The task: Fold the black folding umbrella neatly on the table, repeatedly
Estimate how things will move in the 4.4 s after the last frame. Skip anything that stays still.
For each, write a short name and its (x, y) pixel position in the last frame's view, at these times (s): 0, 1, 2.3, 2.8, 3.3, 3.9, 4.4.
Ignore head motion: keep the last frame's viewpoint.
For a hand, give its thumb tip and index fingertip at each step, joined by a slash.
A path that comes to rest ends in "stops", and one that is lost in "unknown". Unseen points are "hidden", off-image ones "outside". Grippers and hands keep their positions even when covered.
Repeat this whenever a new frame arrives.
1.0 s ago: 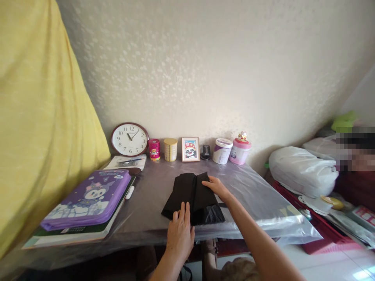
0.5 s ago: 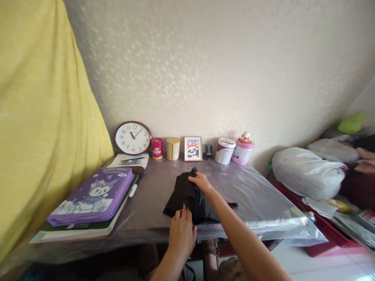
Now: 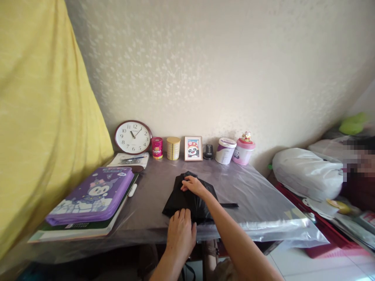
left hand: (191, 221)/(191, 215) (192, 218)/(193, 202) (190, 221)/(192, 204) (190, 221)/(191, 202) (188, 222)/(189, 202) (188, 224)/(187, 205) (188, 222)/(187, 213)
right hand: (183, 183)/(182, 180) (184, 190)/(179, 190) (183, 190)/(182, 192) (215, 187)/(214, 190) (208, 188)/(207, 189) (192, 178)/(193, 176) (181, 184)/(182, 179)

